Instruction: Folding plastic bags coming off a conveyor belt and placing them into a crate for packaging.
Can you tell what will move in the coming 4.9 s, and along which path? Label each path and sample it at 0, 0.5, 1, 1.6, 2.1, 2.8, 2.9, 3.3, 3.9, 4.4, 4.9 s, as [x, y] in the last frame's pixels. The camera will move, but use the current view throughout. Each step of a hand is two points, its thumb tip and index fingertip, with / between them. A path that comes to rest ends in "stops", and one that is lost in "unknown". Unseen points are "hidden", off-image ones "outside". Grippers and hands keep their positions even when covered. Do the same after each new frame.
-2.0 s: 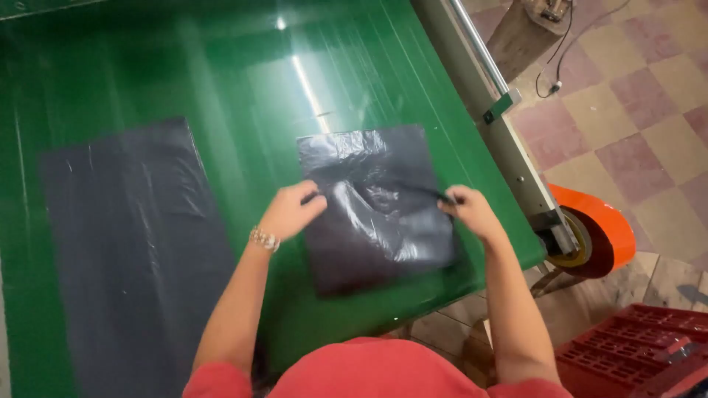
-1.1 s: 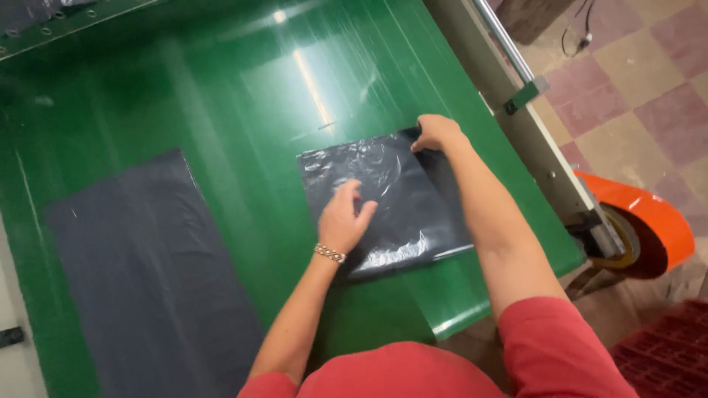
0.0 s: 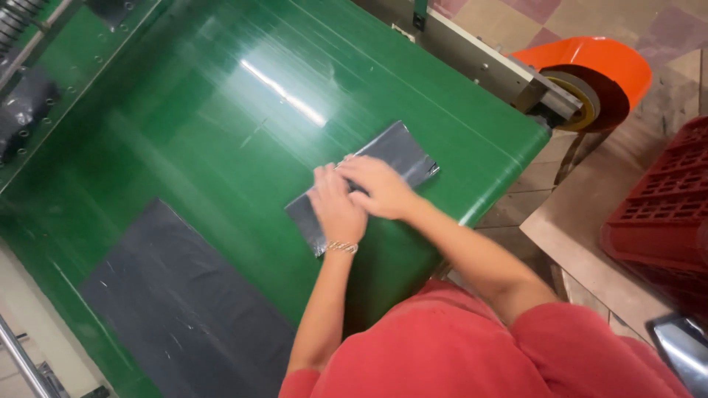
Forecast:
black plastic bag: [363, 186] [355, 190] [376, 211] [382, 186] stops
black plastic bag: [188, 310] [188, 310] [188, 310] [188, 310] [188, 310] [202, 317] [201, 318] [206, 329] [220, 274] [224, 265] [211, 271]
left hand: [353, 193]/[339, 171] [343, 247]/[324, 222] [351, 209]/[365, 226] [351, 194]/[335, 205] [325, 393]/[278, 382] [301, 386]/[269, 387] outside outside [101, 317]/[98, 316] [98, 296]/[88, 298] [178, 363]/[171, 365]
right hand: [343, 193]/[333, 173] [383, 166]/[393, 126] [393, 245]/[396, 250] [431, 188]/[429, 186] [308, 346]/[296, 329] [274, 356]/[270, 371] [268, 363]/[269, 375] [280, 364]/[280, 372] [210, 243]/[212, 241] [209, 239]/[211, 214] [255, 273]/[243, 256]

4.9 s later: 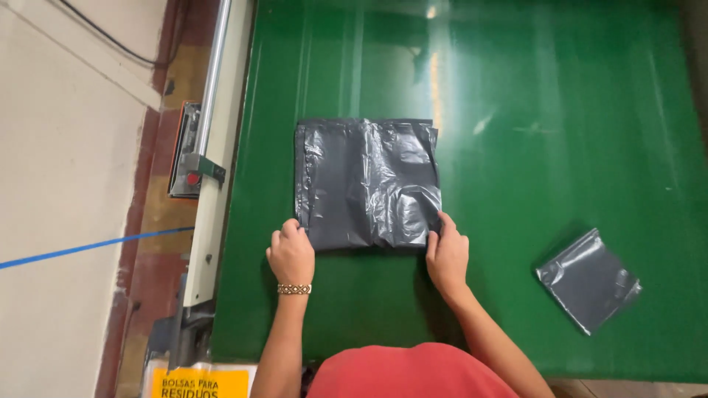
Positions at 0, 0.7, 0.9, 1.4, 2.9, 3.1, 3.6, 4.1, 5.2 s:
black plastic bag: [367, 184] [374, 184] [374, 182] [375, 180] [375, 230] [376, 232] [377, 243] [396, 243] [580, 270]
left hand: [302, 230]/[297, 226] [319, 249]/[304, 249] [318, 244]/[303, 244] [307, 243]/[301, 246] [287, 187]/[323, 184] [323, 232]/[309, 204] [350, 301]/[339, 293] [381, 230]/[365, 229] [575, 249]/[561, 239]
right hand: [433, 234]/[440, 213] [449, 239]/[456, 226] [443, 240]/[454, 228] [446, 235]/[457, 227] [426, 261]/[413, 257] [415, 270]/[408, 262] [351, 300]/[348, 276] [410, 259]/[404, 258] [610, 294]/[652, 289]

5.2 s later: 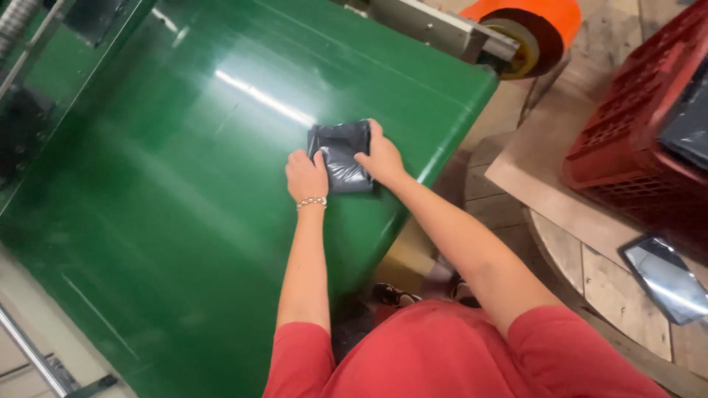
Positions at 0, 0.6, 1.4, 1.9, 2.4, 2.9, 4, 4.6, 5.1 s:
black plastic bag: hidden [453, 155] outside hidden hidden hidden hidden hidden hidden
black plastic bag: [342, 157] [443, 148] outside outside outside outside hidden hidden hidden
black plastic bag: hidden hidden hidden hidden hidden [271, 45] [288, 139] [268, 154] [300, 144]
left hand: [319, 153]/[307, 159] [438, 154]/[438, 142] outside [698, 89]/outside outside [475, 189]/[473, 174] [401, 243]/[366, 202] [304, 238]/[301, 230] [231, 150]/[223, 152]
right hand: [355, 155]/[371, 121] [462, 151]/[454, 91] outside outside outside [589, 118]/[577, 108] [385, 105]/[392, 85] [396, 136]/[380, 132] [309, 84]/[318, 80]

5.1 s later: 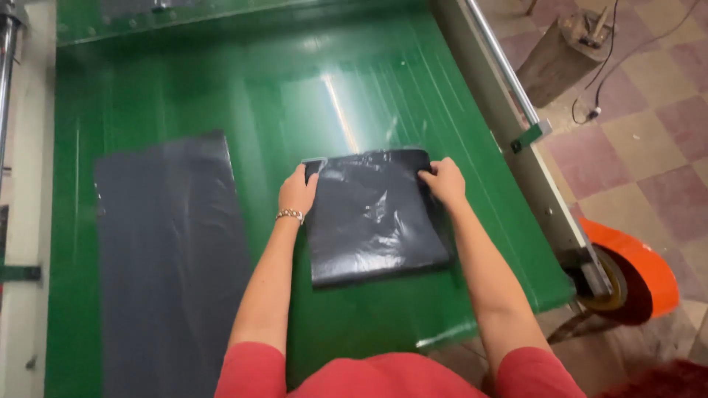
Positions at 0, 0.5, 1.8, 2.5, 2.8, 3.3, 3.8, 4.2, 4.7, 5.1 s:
black plastic bag: [374, 216] [376, 212] [378, 245] [405, 251] stops
black plastic bag: [171, 271] [171, 271] [171, 271] [171, 271] [171, 271] [171, 271] [177, 272] [175, 278] [183, 268] [219, 228]
left hand: [316, 175]/[304, 168] [345, 189]/[333, 181] [341, 279]/[336, 282] [385, 232]/[370, 234] [375, 235]/[352, 233] outside/[234, 374] [246, 393]/[230, 369] outside [80, 338]/[80, 329] [123, 201]/[119, 198]
right hand: [417, 174]/[426, 176] [402, 167]/[408, 155] [395, 285]/[380, 260] [419, 266]/[420, 266] [442, 280]/[440, 282] [266, 368]/[260, 349] [243, 358]/[220, 356] [211, 378]/[214, 381] [249, 290]/[257, 289] [228, 177]/[238, 169]

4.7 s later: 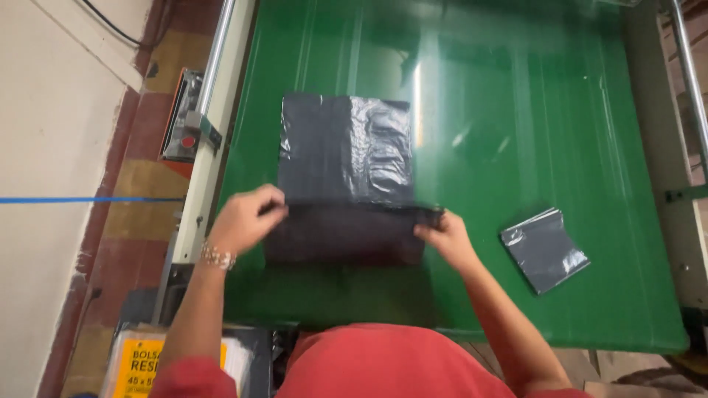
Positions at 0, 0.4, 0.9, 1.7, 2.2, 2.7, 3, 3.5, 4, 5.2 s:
black plastic bag: [544, 250] [544, 250] [544, 250] [544, 250] [544, 250] [544, 250] [544, 250] [544, 250] hidden outside
black plastic bag: [345, 188] [348, 164] [350, 163] [344, 185] [353, 194] [371, 206] [367, 205] [486, 229] [526, 240] [612, 388]
left hand: [282, 213]/[285, 205] [302, 106]/[296, 102] [325, 112]/[308, 106] [277, 165]/[273, 158] [315, 237]/[323, 223] [356, 194]/[335, 198] [362, 189]/[350, 182] [503, 213]/[492, 203] [545, 219]/[531, 215] outside/[678, 351]
right hand: [416, 229]/[425, 231] [400, 121]/[409, 117] [388, 117]/[396, 105] [398, 203]/[394, 200] [336, 242]/[325, 219] [388, 222]/[383, 220] [387, 221]/[384, 222] [511, 257]/[542, 242] [561, 266]/[594, 257] outside

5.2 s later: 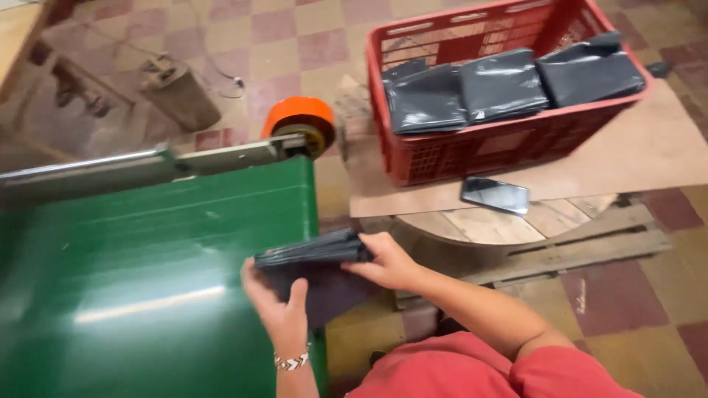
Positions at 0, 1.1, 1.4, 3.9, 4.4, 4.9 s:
black plastic bag: [316, 271] [414, 58] hidden hidden hidden hidden
black plastic bag: [313, 276] [413, 53] [417, 74] hidden hidden hidden
left hand: [302, 280]/[253, 261] [416, 51]/[410, 38] [412, 86]/[405, 50] unknown
right hand: [343, 265]/[345, 256] [425, 51]/[416, 48] [414, 75]/[409, 76] [287, 364]/[273, 358] [289, 308]/[277, 301] [293, 281]/[277, 271]

